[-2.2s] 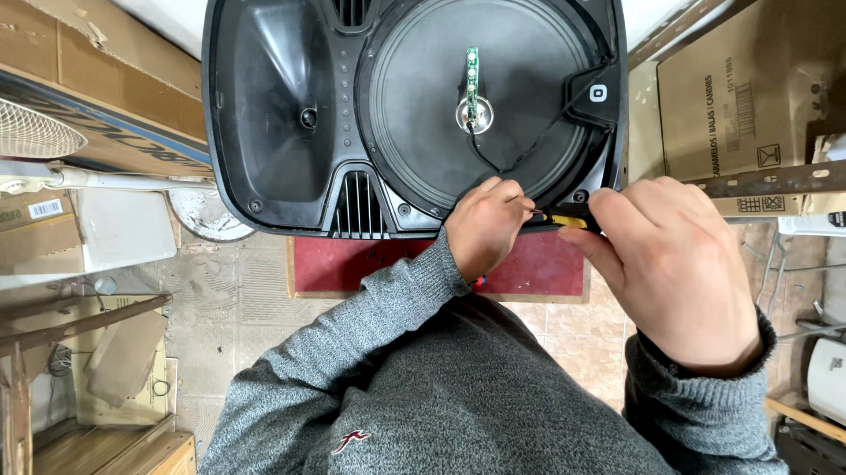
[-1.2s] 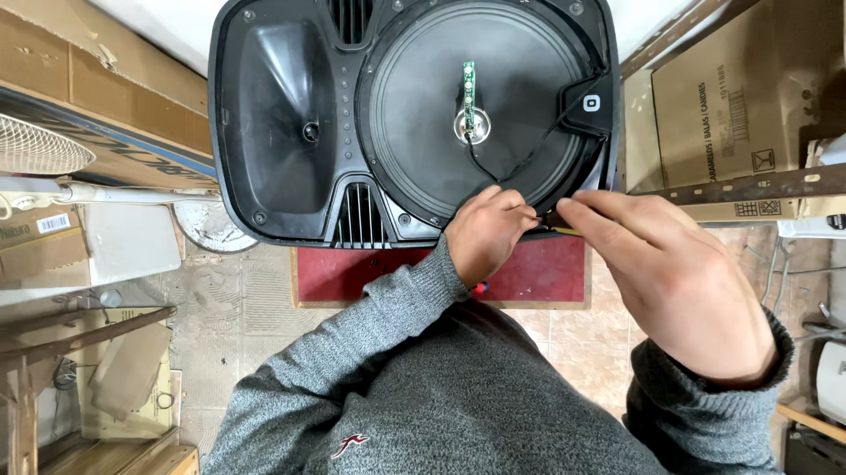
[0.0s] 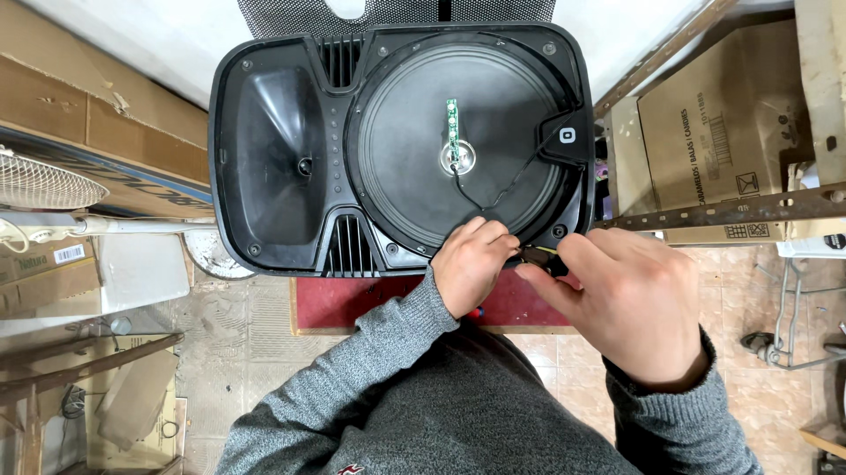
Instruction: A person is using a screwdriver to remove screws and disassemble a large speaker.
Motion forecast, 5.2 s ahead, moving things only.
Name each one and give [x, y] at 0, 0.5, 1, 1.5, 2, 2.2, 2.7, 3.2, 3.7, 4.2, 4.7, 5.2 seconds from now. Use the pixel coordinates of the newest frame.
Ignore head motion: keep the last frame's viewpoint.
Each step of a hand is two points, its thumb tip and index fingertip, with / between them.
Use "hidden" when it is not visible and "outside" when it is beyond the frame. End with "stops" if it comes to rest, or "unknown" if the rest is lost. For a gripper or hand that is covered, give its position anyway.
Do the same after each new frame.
right hand: [518, 260]/[591, 290] [598, 267]/[546, 248] [542, 254]/[587, 265] [494, 282]/[572, 286] [521, 272]/[549, 259] [539, 240]/[601, 281] [519, 273]/[515, 243] [559, 269]/[539, 256] [536, 281]/[560, 221] [540, 279]/[555, 263] [530, 283]/[549, 235] [555, 286]/[557, 256]

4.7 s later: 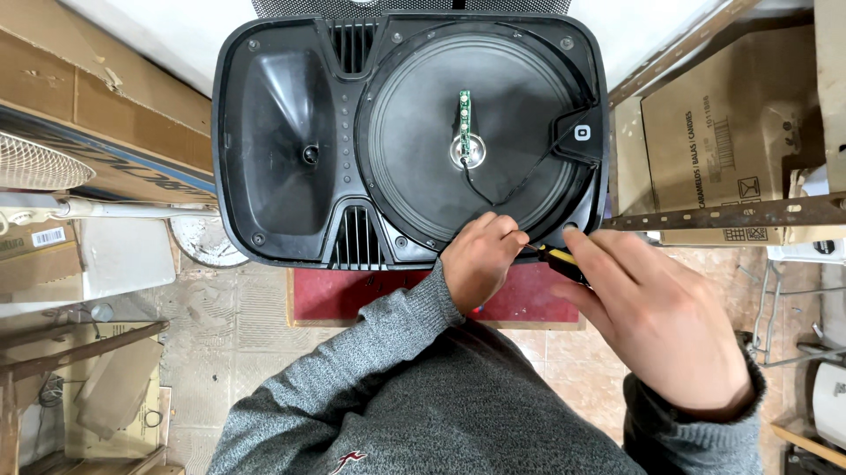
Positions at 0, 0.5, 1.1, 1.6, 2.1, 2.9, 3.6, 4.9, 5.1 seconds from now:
black and yellow screwdriver: [559, 260] [561, 259] [569, 254] [558, 258] [572, 251] [568, 250] [567, 259] [561, 238] [566, 235]
left hand: [516, 241]/[520, 239] [515, 241]/[520, 242] [521, 235]/[507, 253] [518, 242]/[521, 239] [520, 242]/[522, 240] [521, 240]/[521, 242] [513, 239]/[520, 241] [501, 235]/[520, 232] [524, 270]/[539, 240]
right hand: [549, 280]/[571, 233] [575, 284]/[578, 254] [548, 253]/[627, 284] [595, 283]/[567, 259] [565, 256]/[610, 260] [559, 263]/[589, 253] [575, 285]/[580, 254] [561, 248]/[607, 241] [558, 235]/[627, 241]

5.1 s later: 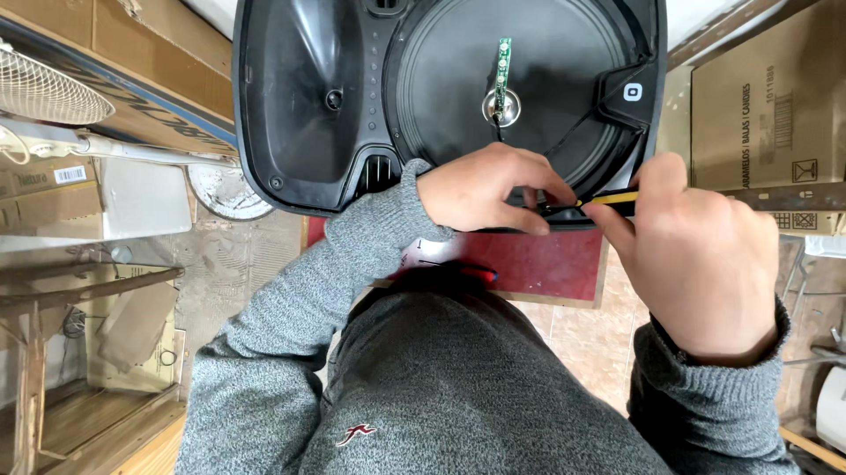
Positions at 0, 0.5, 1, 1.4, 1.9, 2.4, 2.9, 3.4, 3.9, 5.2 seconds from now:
black and yellow screwdriver: [601, 202] [593, 223] [587, 213] [585, 221] [594, 213] [595, 213] [595, 209] [586, 216] [597, 220] [581, 216]
left hand: [553, 235]/[571, 205] [581, 237]/[597, 219] [587, 231]/[593, 214] [603, 235]/[600, 211] [588, 233]/[592, 208] [584, 226]/[572, 214] [584, 242]/[599, 198] [606, 246]/[588, 219] [600, 238]/[621, 214] [592, 239]/[586, 214]
right hand: [592, 202]/[670, 212] [589, 263]/[605, 199] [599, 235]/[608, 208] [597, 226]/[616, 225] [646, 246]/[612, 187] [593, 215]/[645, 236] [592, 194]/[649, 251] [651, 243]/[601, 198] [673, 234]/[643, 245] [583, 233]/[614, 213]

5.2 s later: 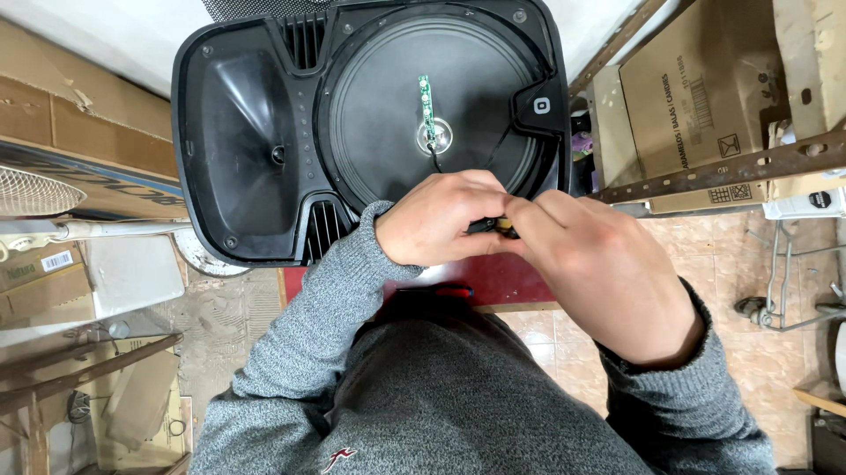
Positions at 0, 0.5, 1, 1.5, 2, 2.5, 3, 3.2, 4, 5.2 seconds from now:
black and yellow screwdriver: [500, 227] [496, 235] [495, 235] [507, 229] [503, 228] [510, 221] [506, 230] [502, 230] [513, 212] [505, 225]
left hand: [517, 246]/[510, 223] [493, 236]/[487, 233] [519, 252]/[521, 233] [517, 247]/[503, 227] [512, 240]/[512, 222] [516, 230]/[502, 221] [515, 245]/[504, 224] [514, 252]/[517, 235] [501, 219]/[507, 201] [515, 226]/[514, 215]
right hand: [500, 244]/[521, 221] [484, 227]/[531, 254] [538, 262]/[505, 229] [501, 232]/[549, 242] [504, 255]/[501, 205] [501, 235]/[549, 231] [475, 250]/[542, 238] [569, 236]/[489, 211] [487, 221]/[550, 221] [493, 221]/[553, 241]

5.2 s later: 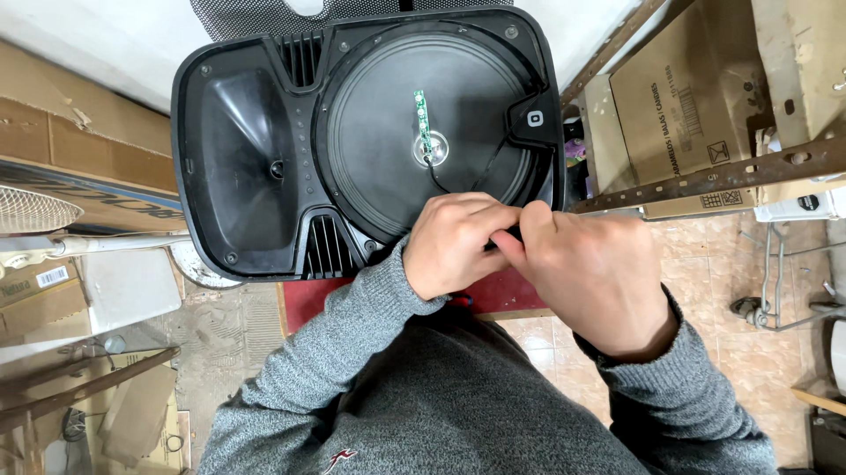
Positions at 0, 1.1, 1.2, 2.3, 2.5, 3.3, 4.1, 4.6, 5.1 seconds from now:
left hand: [516, 237]/[516, 226] [505, 244]/[514, 223] [513, 241]/[521, 220] [513, 236]/[520, 221] [516, 242]/[508, 230] [503, 249]/[487, 245] [524, 250]/[500, 220] [517, 253]/[535, 216] [517, 248]/[498, 223]
right hand: [495, 232]/[554, 251] [488, 242]/[550, 254] [486, 234]/[552, 252] [487, 222]/[551, 249] [510, 252]/[505, 195] [489, 233]/[539, 255] [549, 243]/[511, 225] [495, 227]/[550, 245] [530, 245]/[498, 212]

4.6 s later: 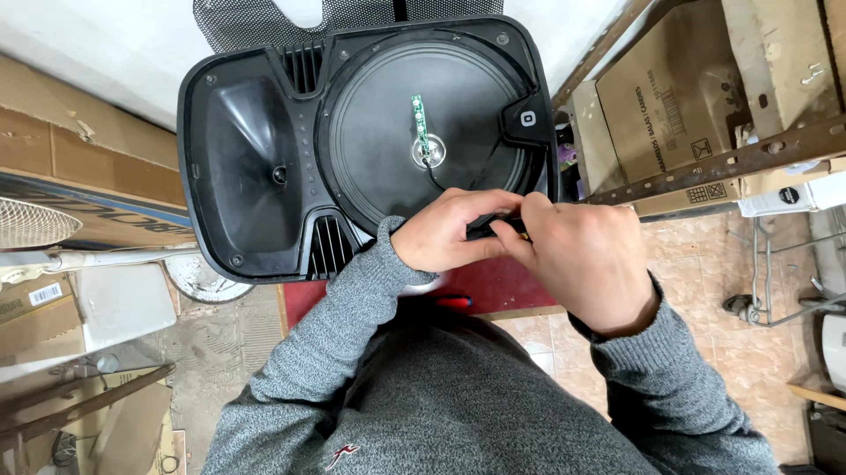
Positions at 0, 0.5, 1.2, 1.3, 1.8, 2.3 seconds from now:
left hand: [517, 244]/[533, 209] [516, 239]/[497, 217] [511, 238]/[511, 213] [510, 239]/[509, 214] [513, 244]/[513, 223] [506, 228]/[523, 212]
right hand: [495, 221]/[548, 236] [530, 233]/[498, 202] [491, 229]/[542, 234] [488, 232]/[541, 236] [547, 242]/[512, 237] [511, 233]/[551, 237]

